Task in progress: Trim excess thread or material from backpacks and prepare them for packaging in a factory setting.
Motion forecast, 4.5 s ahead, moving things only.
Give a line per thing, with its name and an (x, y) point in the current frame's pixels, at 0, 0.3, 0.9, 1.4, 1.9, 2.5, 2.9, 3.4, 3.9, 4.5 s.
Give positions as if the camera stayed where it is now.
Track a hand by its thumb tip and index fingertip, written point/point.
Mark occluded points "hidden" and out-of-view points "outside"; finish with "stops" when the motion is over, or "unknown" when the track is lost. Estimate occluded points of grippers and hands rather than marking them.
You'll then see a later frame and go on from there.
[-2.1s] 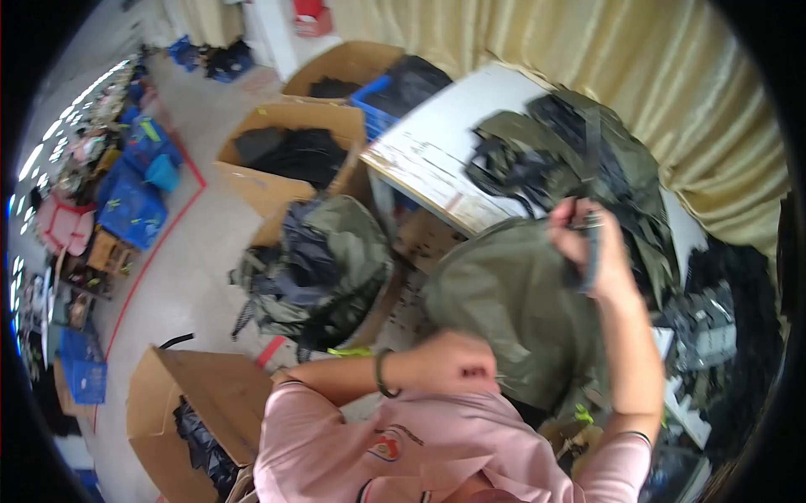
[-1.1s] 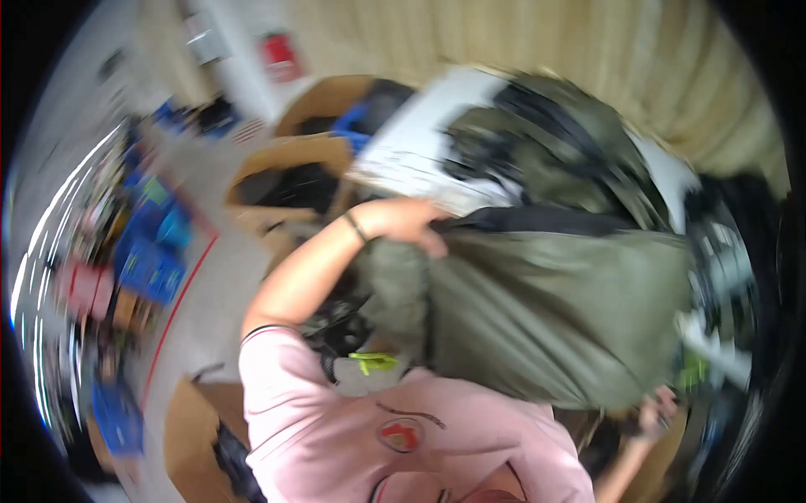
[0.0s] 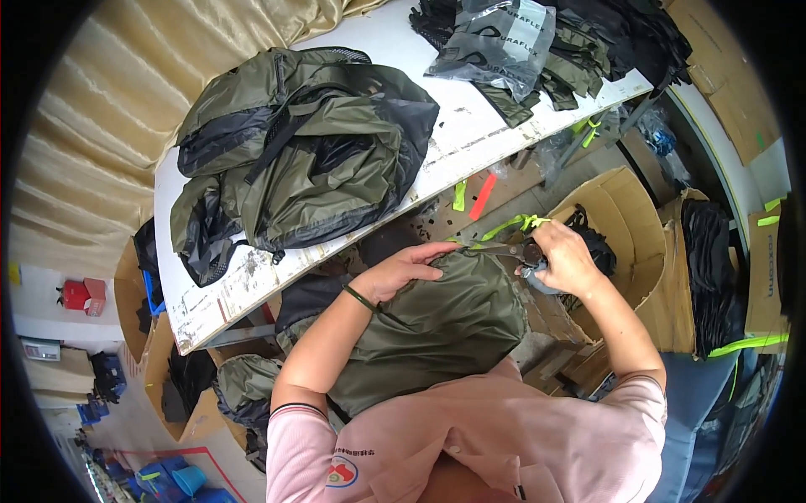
large scissors with gray wrapped handles: (519, 251) (516, 251) (517, 257) (524, 253) (517, 248) (493, 226) (508, 230) (505, 237) (504, 235) (474, 243)
olive green backpack: (422, 327) (422, 331) (422, 333) (421, 333) (419, 335) (410, 337) (409, 340) (407, 342) stops
left hand: (441, 278)/(461, 249) (442, 283)/(462, 254) (448, 285)/(466, 260) (450, 287)/(473, 261) (454, 289)/(476, 259) (438, 291)/(437, 273) (443, 293)/(443, 277) (442, 294)/(443, 278) (442, 294)/(443, 267) (442, 290)/(439, 256)
right hand: (530, 269)/(542, 245) (541, 262)/(537, 238) (538, 266)/(540, 247) (542, 259)/(548, 243) (532, 255)/(541, 234) (486, 259)/(493, 243) (530, 238)/(524, 209) (535, 238)/(526, 220) (522, 246)/(520, 217) (477, 266)/(473, 244)

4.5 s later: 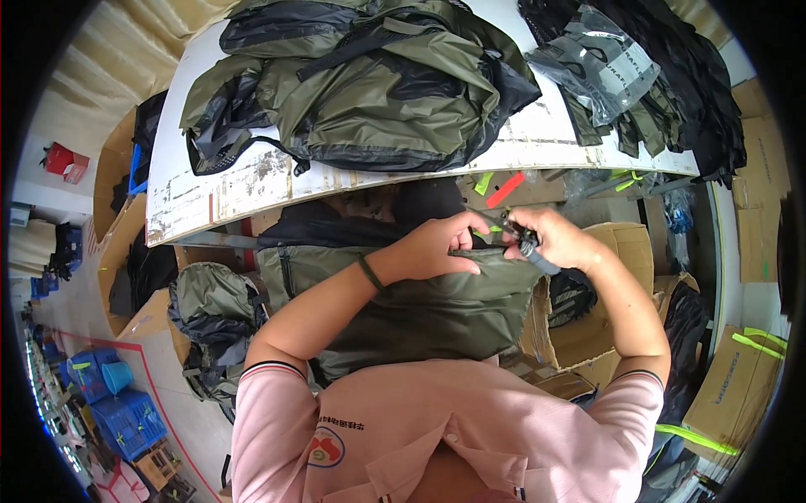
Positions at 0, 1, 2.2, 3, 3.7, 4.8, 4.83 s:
large scissors with gray wrapped handles: (519, 235) (501, 236) (496, 239) (501, 236) (503, 235) (342, 241) (345, 240)
olive green backpack: (409, 308) (389, 307) (384, 312) (382, 313) (371, 313) (321, 327) (320, 327)
left hand: (472, 269)/(481, 234) (429, 264)/(431, 255) (433, 264)/(434, 254) (438, 255)/(437, 254) (390, 252)/(382, 248) (297, 264)/(291, 258) (296, 264)/(291, 258)
right hand: (513, 258)/(518, 236) (524, 254)/(528, 224) (511, 264)/(523, 233) (508, 262)/(525, 232) (527, 247)/(524, 233) (360, 266)/(367, 228) (361, 265)/(368, 227)

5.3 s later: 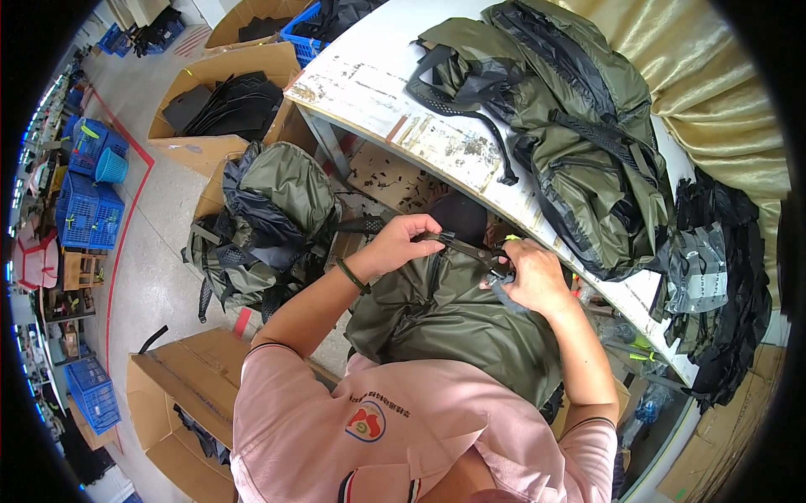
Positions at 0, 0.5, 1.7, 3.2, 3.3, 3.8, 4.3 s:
large scissors with gray wrapped handles: (491, 260) (491, 260) (641, 228) (558, 310) (557, 311) (574, 307) (524, 282)
olive green backpack: (451, 321) (449, 321) (265, 195) stops
olive green backpack: (592, 180) (592, 180) (584, 187) (465, 294) (464, 297) (464, 298) (458, 293)
left hand: (441, 249)/(442, 241) (437, 251)/(436, 243) (502, 213)/(543, 187) (437, 229)/(432, 210) (419, 247)/(415, 226) (411, 253)/(409, 236) (418, 251)/(418, 237)
right hand: (487, 286)/(513, 264) (491, 283)/(514, 265) (639, 234)/(653, 230) (553, 321)/(558, 305) (553, 321)/(559, 305) (571, 317)/(576, 306) (514, 302)/(532, 269)

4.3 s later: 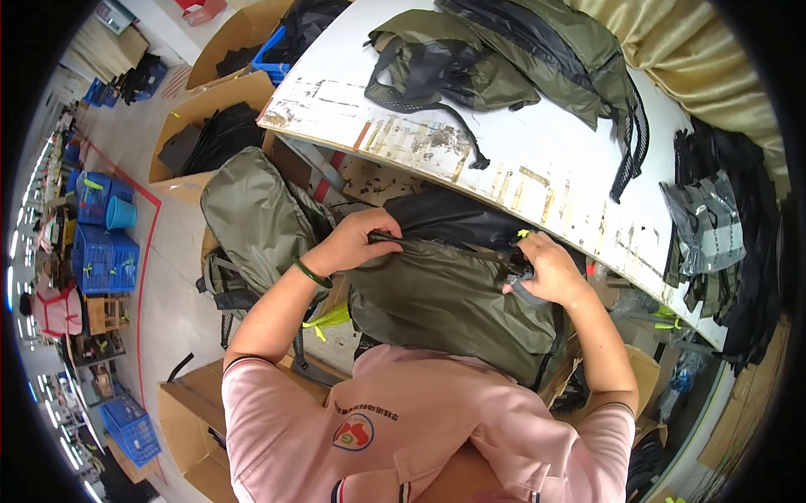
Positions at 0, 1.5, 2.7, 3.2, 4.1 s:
large scissors with gray wrapped handles: (516, 267) (483, 261) (478, 254) (510, 267) (478, 255)
olive green backpack: (453, 287) (442, 295) (441, 295) (445, 287) (442, 305)
left hand: (399, 251)/(396, 238) (392, 256)/(389, 246) (392, 257)/(389, 246) (381, 249)/(380, 209) (407, 282)/(403, 207)
right hand: (508, 288)/(523, 252) (477, 285)/(494, 257) (471, 272)/(491, 252) (499, 278)/(512, 273) (477, 287)/(499, 253)

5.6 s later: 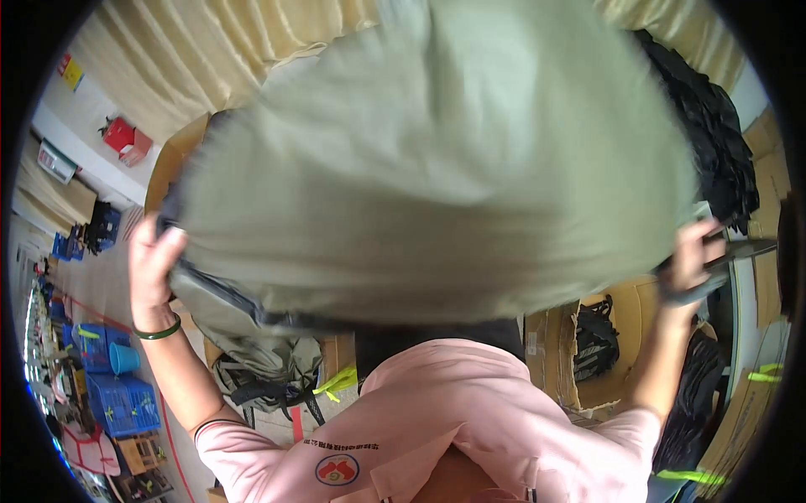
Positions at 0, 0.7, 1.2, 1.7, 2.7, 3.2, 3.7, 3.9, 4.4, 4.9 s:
large scissors with gray wrapped handles: (718, 255) (559, 341) (569, 272) (568, 279) (564, 260) (571, 259) (542, 259) (532, 256) (536, 260) (531, 264)
olive green backpack: (441, 176) (472, 308) (472, 310) (467, 314) (464, 313) (459, 313) (446, 312) (442, 312) (440, 316) (436, 318)
left hand: (178, 240)/(188, 210) (510, 260)/(519, 246) (512, 273)/(526, 257) (517, 281)/(527, 267) (524, 282)/(536, 269) (461, 271)/(462, 260) (466, 269)/(469, 265) stops
right hand: (676, 264)/(669, 247) (546, 344)/(558, 339) (583, 290)/(592, 270) (583, 290)/(586, 278) (546, 277)/(564, 262) (555, 280)/(564, 271) (550, 271)/(557, 244) (544, 267)/(548, 243) (540, 282)/(551, 255) (535, 285)/(547, 257)

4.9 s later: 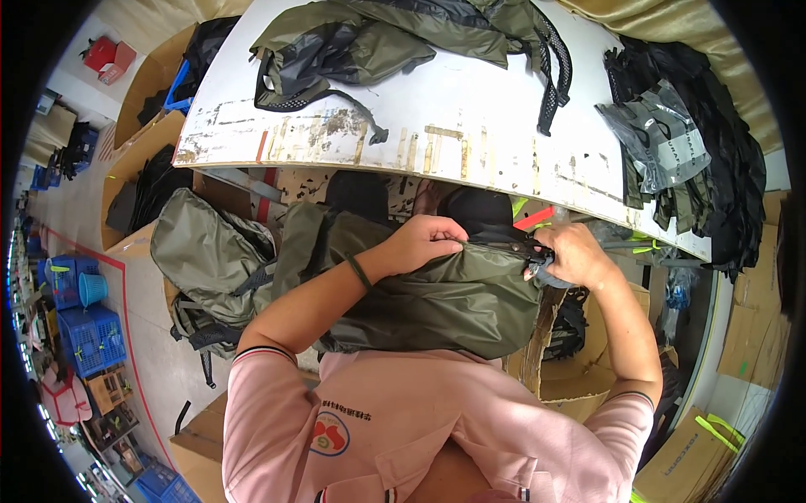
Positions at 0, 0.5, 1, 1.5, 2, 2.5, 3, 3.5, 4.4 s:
large scissors with gray wrapped handles: (531, 253) (524, 251) (568, 245) (562, 236) (485, 215) (412, 205) (405, 209) (400, 183) (374, 198)
olive green backpack: (413, 296) (411, 297) (421, 279) (417, 276) (402, 279) (386, 287) (381, 293) (379, 289) (384, 296)
left hand: (459, 249)/(465, 244) (459, 251)/(465, 246) (353, 213)/(348, 205) (352, 220)/(346, 214) (346, 212)/(346, 202) (349, 225)/(346, 202) (350, 230)/(350, 202) (351, 233)/(349, 203) (350, 237)/(347, 223)
right hand: (531, 277)/(551, 249) (527, 272)/(544, 249) (567, 257)/(580, 248) (566, 247)/(566, 239) (481, 236)/(501, 211) (422, 237)/(437, 200) (411, 242)/(429, 206) (383, 218)/(394, 193) (355, 237)/(357, 217)

